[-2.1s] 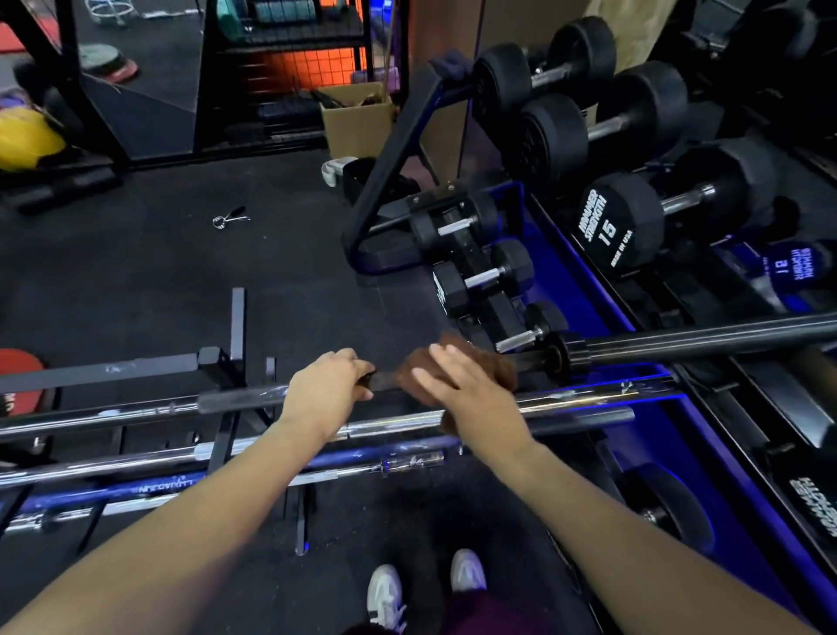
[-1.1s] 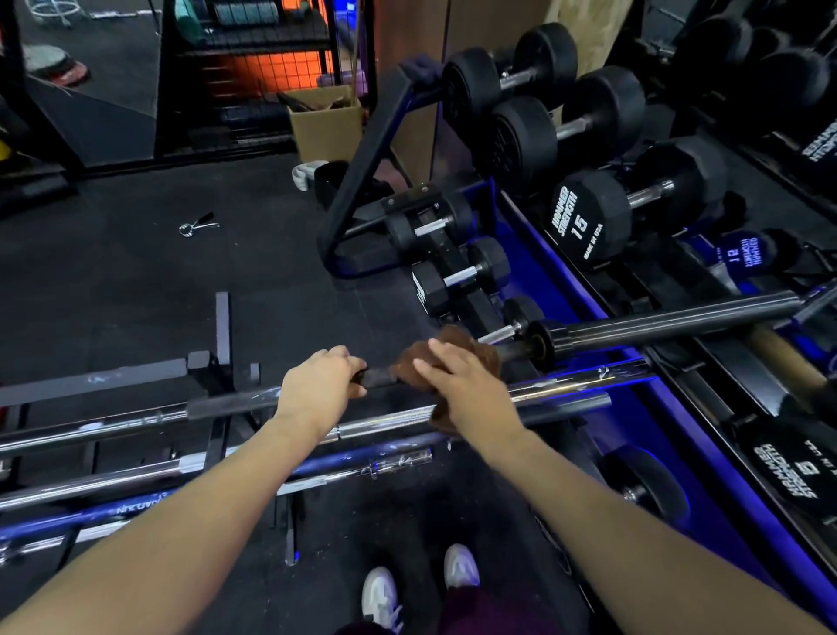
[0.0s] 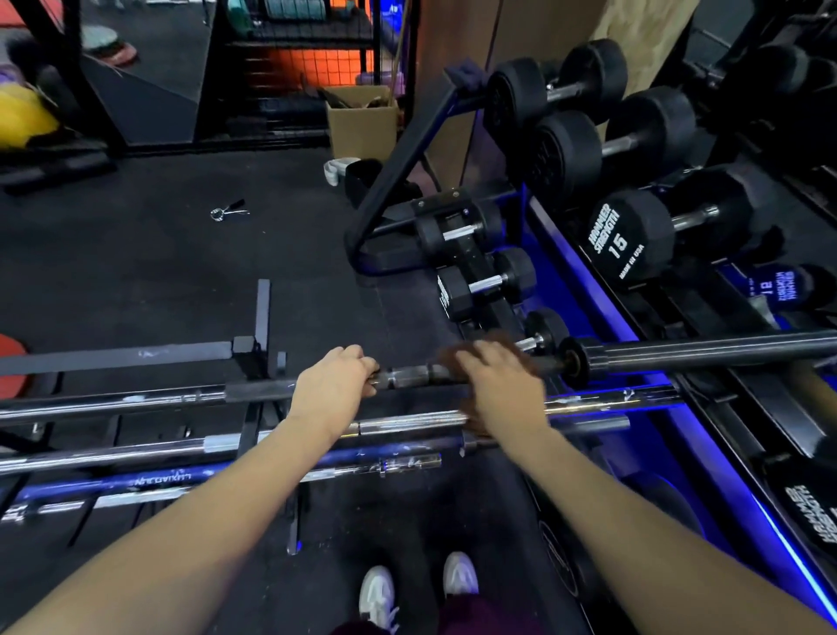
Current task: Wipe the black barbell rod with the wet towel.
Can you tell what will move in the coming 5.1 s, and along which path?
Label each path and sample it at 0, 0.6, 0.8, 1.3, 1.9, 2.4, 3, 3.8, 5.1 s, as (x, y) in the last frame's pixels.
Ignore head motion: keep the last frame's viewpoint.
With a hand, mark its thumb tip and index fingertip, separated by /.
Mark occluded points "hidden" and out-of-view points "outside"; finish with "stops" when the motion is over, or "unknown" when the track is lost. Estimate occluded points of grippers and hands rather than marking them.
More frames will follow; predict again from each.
brown towel: (481, 373) (485, 380) (466, 371) (479, 367) (483, 338) (475, 326) (469, 378) (516, 367) (548, 374)
left hand: (370, 379)/(375, 365) (371, 379)/(376, 363) (368, 378)/(375, 368) (369, 377)/(378, 363) (447, 340)/(445, 319) (460, 280)/(472, 287) (485, 320)/(459, 312) (526, 405)/(519, 334) (562, 359)/(540, 348)
right hand: (480, 374)/(462, 344) (484, 383)/(477, 357) (430, 384)/(415, 371) (441, 382)/(429, 385) (500, 300)/(487, 279) (498, 310)/(467, 275) (569, 347)/(550, 335) (578, 388)/(568, 315) (577, 382)/(567, 319)

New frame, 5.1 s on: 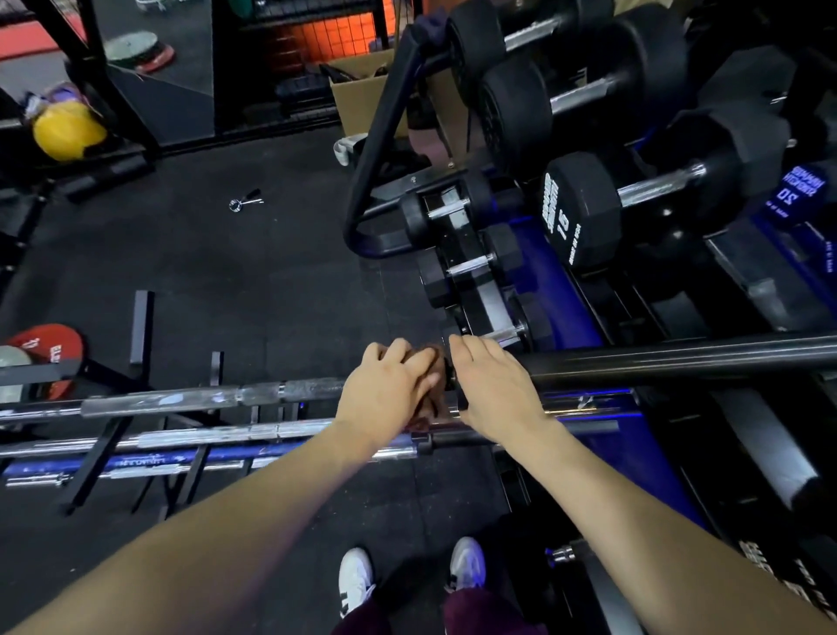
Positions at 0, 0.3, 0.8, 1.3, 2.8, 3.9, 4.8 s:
brown towel: (422, 389) (417, 385) (415, 390) (407, 389) (386, 386) (389, 376) (361, 396)
left hand: (433, 372)/(425, 356) (421, 372)/(416, 352) (418, 339)/(411, 344) (415, 333)/(409, 341) (381, 362)/(370, 369) (408, 379)/(390, 367) (380, 335)/(372, 349)
right hand: (459, 399)/(448, 324) (459, 398)/(448, 322) (461, 399)/(448, 321) (458, 399)/(446, 320) (441, 416)/(430, 402) (441, 413)/(433, 401) (435, 435)/(434, 408)

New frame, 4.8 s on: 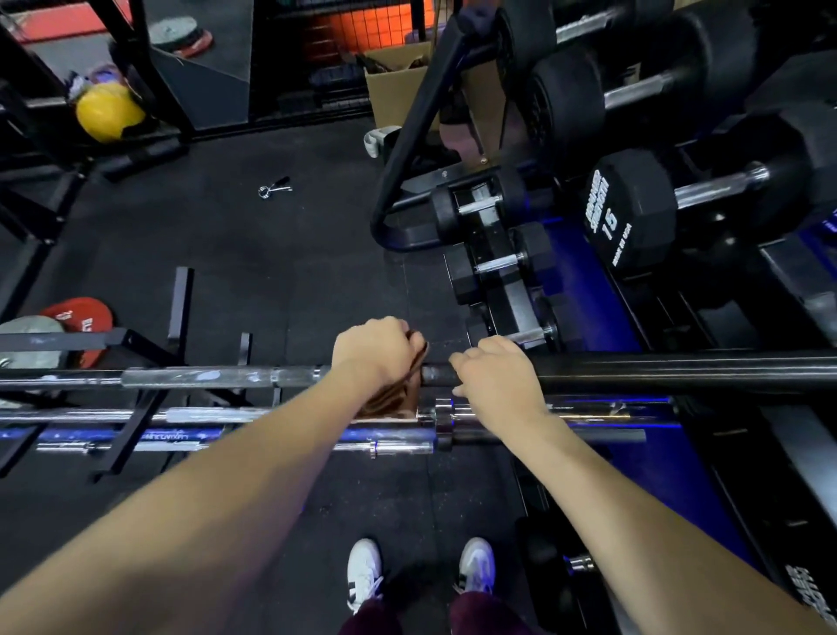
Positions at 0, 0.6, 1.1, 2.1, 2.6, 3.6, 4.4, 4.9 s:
brown towel: (396, 386) (417, 384) (420, 387) (434, 381) (456, 371) (454, 374) (409, 386) (404, 386)
left hand: (419, 325)/(409, 340) (424, 342)/(405, 348) (423, 344)/(403, 355) (438, 337)/(417, 345) (451, 348)/(431, 366) (448, 356)/(426, 367) (430, 308)/(412, 328) (424, 316)/(405, 336)
right hand: (469, 430)/(470, 403) (461, 418)/(467, 392) (460, 408)/(466, 390) (457, 408)/(466, 387) (478, 380)/(474, 365) (473, 375)/(473, 367) (469, 376)/(473, 368) (464, 376)/(470, 359)

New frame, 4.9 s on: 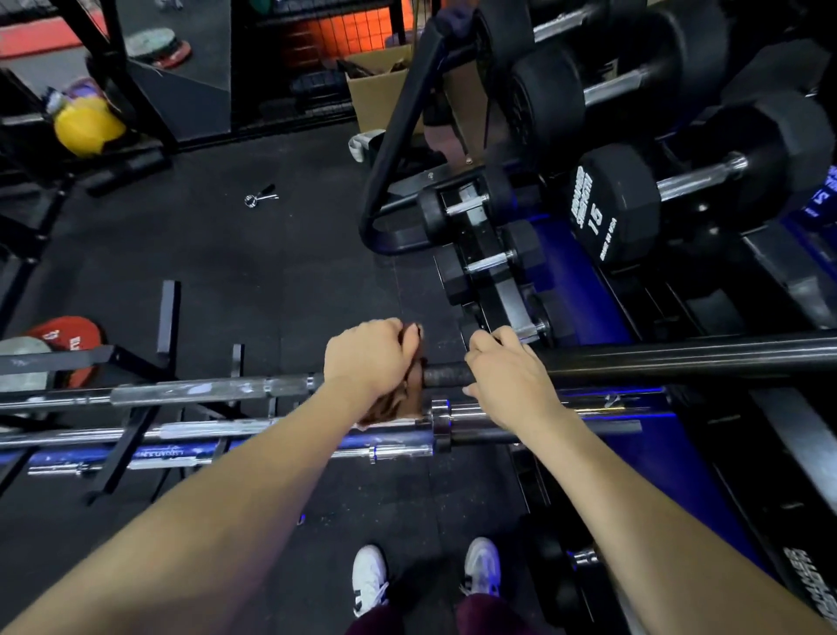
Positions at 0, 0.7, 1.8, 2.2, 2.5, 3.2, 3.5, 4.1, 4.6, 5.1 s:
brown towel: (399, 390) (375, 374) (385, 382) (375, 378) (355, 383) (378, 381) (365, 388) (331, 311) (422, 352) (430, 384)
left hand: (416, 318)/(397, 340) (390, 325)/(364, 330) (383, 378)/(383, 351) (363, 391)/(355, 368) (371, 337)/(364, 336) (377, 391)/(366, 369) (379, 340)/(369, 334) (319, 270)/(353, 301) (365, 314)/(379, 357) (323, 393)/(328, 359)
right hand: (458, 377)/(464, 360) (465, 390)/(473, 375) (449, 371)/(442, 347) (459, 405)/(452, 382) (446, 380)/(443, 355) (442, 378)/(440, 350) (440, 375)/(441, 346) (317, 366)/(330, 297) (427, 325)/(438, 295) (375, 389)/(400, 359)

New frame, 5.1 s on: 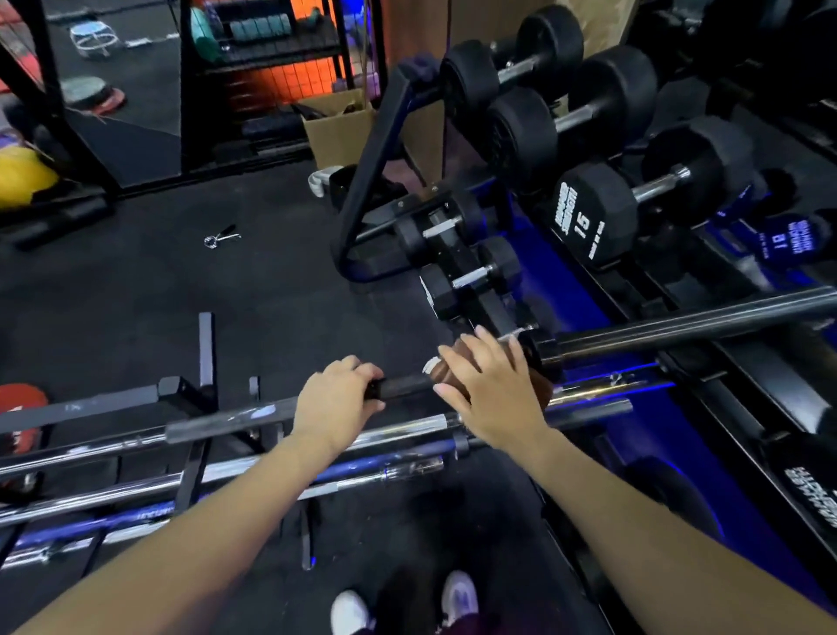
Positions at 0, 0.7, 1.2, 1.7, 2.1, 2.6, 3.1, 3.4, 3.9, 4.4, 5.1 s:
brown towel: (487, 376) (479, 371) (447, 382) (438, 390) (409, 387) (376, 399) (370, 395) (355, 394) (347, 399) (333, 402) (353, 398)
left hand: (386, 399)/(382, 367) (383, 392)/(383, 362) (383, 395)/(381, 366) (384, 396)/(381, 368) (363, 407)/(352, 383) (309, 413)/(308, 381) (308, 410)/(308, 378) (288, 417)/(289, 385) (268, 416)/(273, 383) (260, 421)/(268, 389) (225, 438)/(236, 419)
right hand: (440, 386)/(451, 359) (432, 346)/(455, 346) (409, 344)/(432, 347) (398, 344)/(418, 342) (369, 372)/(390, 372) (334, 373)/(357, 367) (335, 384)/(360, 368) (330, 363)/(354, 352) (312, 367)/(328, 358) (308, 400)/(310, 362) (329, 387)/(348, 359)

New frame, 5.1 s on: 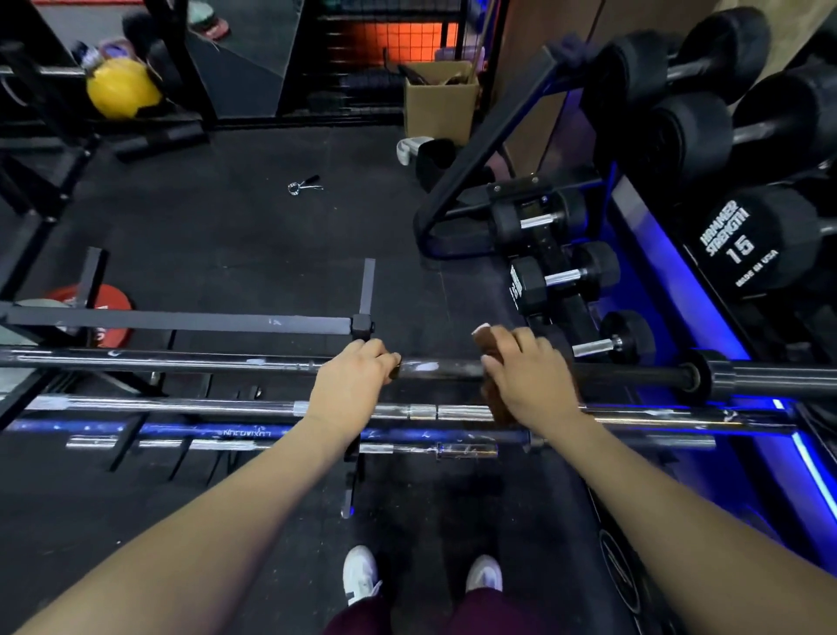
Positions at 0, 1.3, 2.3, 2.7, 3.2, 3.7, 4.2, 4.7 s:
brown towel: (504, 373) (399, 378) (453, 375) (485, 363) (476, 367) (478, 372) (477, 376) (468, 372)
left hand: (379, 383)/(391, 367) (332, 364)/(334, 352) (318, 369)/(329, 355) (324, 365)/(330, 363) (380, 373)/(382, 365) (420, 369)/(417, 352) stops
right hand: (486, 357)/(499, 334) (368, 349)/(383, 316) (433, 364)/(439, 329) (449, 386)/(468, 344) (468, 343)/(477, 328) (458, 352)/(480, 344) (464, 352)/(485, 353) (461, 346)/(484, 355)

